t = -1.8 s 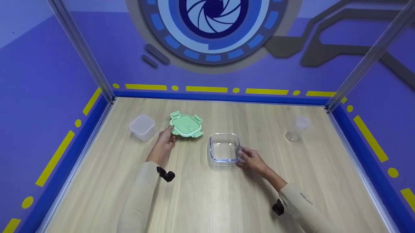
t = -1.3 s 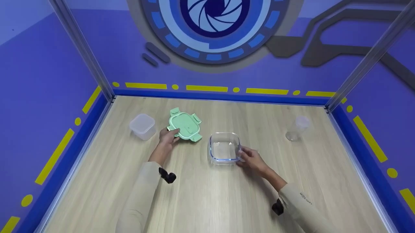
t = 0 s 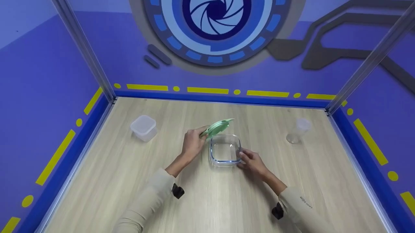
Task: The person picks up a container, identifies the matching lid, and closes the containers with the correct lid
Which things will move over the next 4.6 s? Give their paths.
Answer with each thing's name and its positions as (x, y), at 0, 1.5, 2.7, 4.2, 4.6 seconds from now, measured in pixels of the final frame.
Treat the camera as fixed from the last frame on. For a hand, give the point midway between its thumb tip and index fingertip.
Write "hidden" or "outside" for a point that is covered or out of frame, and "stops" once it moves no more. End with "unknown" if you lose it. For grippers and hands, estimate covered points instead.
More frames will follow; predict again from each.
mint green snap-lock lid: (218, 127) (226, 147) stops
left hand: (211, 134) (229, 164) (218, 150) unknown

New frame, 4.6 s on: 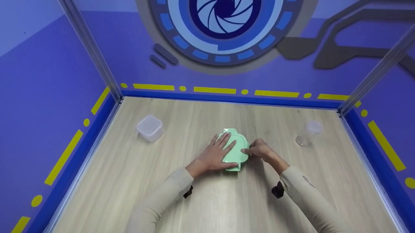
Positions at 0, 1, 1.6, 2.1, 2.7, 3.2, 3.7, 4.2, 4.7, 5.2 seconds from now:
right hand: (246, 154) (243, 153) (246, 154) (246, 150) (245, 148) (243, 144) (243, 142) (244, 147) (243, 151) (242, 156)

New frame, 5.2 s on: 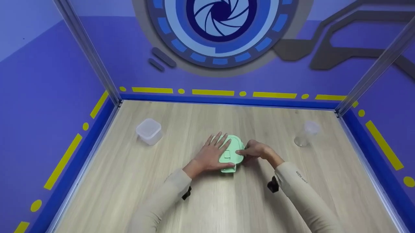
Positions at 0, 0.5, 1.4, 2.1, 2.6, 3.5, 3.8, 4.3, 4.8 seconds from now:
right hand: (241, 157) (239, 157) (238, 157) (238, 155) (242, 154) (242, 149) (242, 152) (240, 150) (241, 148)

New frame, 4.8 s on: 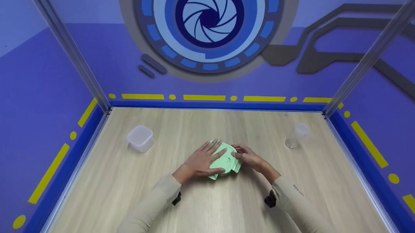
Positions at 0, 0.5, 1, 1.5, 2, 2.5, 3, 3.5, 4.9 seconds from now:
right hand: (233, 152) (231, 155) (231, 153) (235, 162) (234, 160) stops

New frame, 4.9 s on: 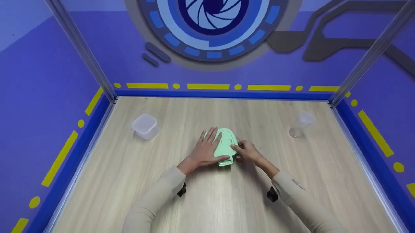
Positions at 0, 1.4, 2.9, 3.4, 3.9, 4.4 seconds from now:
right hand: (235, 148) (236, 139) (235, 137) (237, 137) (235, 143) (239, 147)

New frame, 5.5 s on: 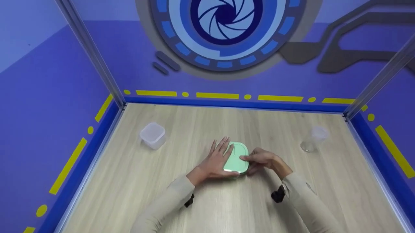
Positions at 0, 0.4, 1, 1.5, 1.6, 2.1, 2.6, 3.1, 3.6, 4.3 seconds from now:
mint green snap-lock lid: (232, 157) (232, 155) (231, 155) (232, 156) (232, 155) (232, 155) (232, 154) (233, 151) (240, 138) (244, 123)
square clear glass container: (232, 162) (232, 161) (231, 161) (232, 161) (232, 160) (232, 161) (232, 160) (233, 157) (239, 144) (243, 129)
right hand: (244, 165) (244, 162) (243, 161) (247, 158) (246, 158) (245, 159) (245, 158) (248, 154) (257, 142) (259, 129)

